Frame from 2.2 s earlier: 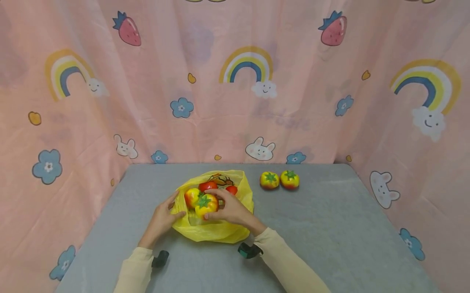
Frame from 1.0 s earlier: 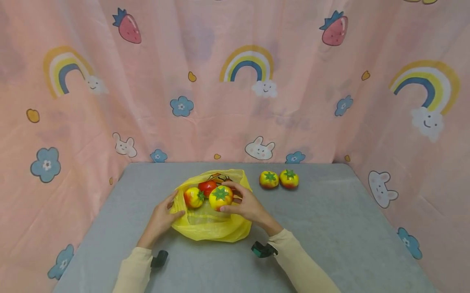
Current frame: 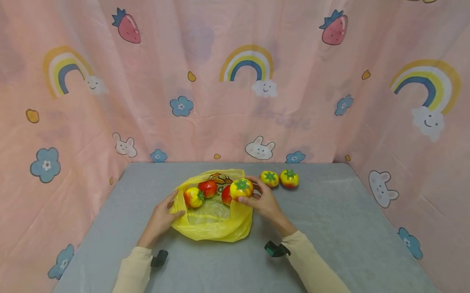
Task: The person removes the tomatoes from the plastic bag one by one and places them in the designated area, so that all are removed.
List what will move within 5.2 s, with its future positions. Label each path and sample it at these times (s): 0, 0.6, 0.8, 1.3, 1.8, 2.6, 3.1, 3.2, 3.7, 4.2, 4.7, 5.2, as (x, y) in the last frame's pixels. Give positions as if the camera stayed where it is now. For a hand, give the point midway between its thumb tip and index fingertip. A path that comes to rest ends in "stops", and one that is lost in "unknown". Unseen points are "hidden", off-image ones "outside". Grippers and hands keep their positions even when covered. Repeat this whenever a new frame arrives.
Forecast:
yellow-red tomato: (242, 190) (255, 185) (259, 185) (266, 187) (277, 187) (291, 187) (300, 188) (301, 188) (307, 190) stops
right hand: (248, 186) (261, 182) (265, 181) (274, 182) (284, 183) (298, 184) (308, 185) (309, 185) (315, 186) (316, 188) (316, 188) (320, 183)

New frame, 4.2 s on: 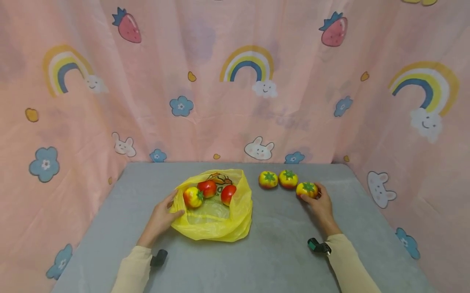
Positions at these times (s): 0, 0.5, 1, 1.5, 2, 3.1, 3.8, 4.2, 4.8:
right hand: (315, 188) (315, 188) (319, 184) (318, 174) (305, 169) (258, 181) (241, 187) (234, 186) (237, 188)

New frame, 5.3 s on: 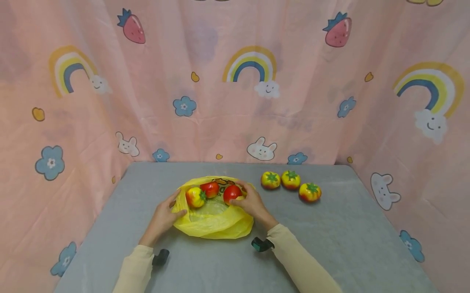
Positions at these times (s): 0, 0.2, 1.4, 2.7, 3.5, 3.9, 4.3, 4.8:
yellow-red tomato: (233, 194) (232, 194) (230, 196) (233, 188) (240, 184) (246, 184) (249, 184) (254, 187)
right hand: (240, 191) (240, 193) (238, 194) (242, 186) (249, 182) (253, 182) (256, 181) (260, 183)

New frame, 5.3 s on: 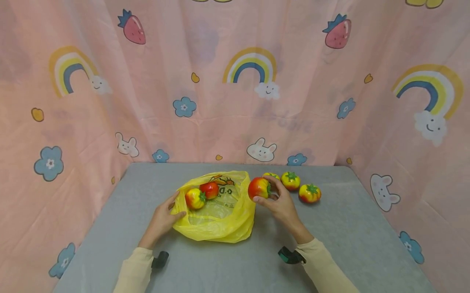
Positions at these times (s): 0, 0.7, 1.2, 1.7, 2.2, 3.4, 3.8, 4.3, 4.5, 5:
yellow-red tomato: (259, 190) (270, 192) (278, 194) (285, 195) (288, 195) stops
right hand: (265, 185) (274, 188) (283, 188) (289, 190) (293, 191) (297, 195) (294, 195) (294, 194) (295, 193) (297, 191)

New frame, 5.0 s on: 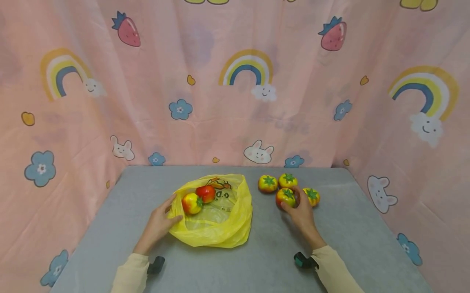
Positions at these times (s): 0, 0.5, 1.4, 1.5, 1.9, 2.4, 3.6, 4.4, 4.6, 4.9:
right hand: (294, 193) (288, 188) (264, 186) (260, 187) (247, 191) (234, 198) (209, 199) (202, 200) stops

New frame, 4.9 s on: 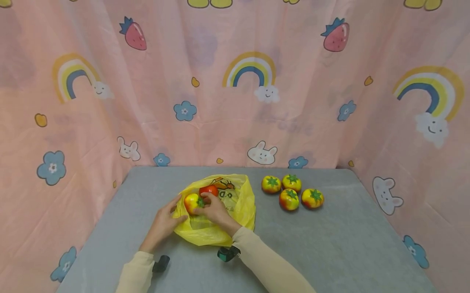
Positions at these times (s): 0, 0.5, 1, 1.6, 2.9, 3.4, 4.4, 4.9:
yellow-red tomato: (194, 204) (195, 206) (195, 207) (195, 206) (202, 204) (210, 199) (233, 198) (246, 196)
right hand: (204, 202) (204, 207) (203, 207) (204, 206) (208, 201) (217, 196) (240, 196) (253, 192)

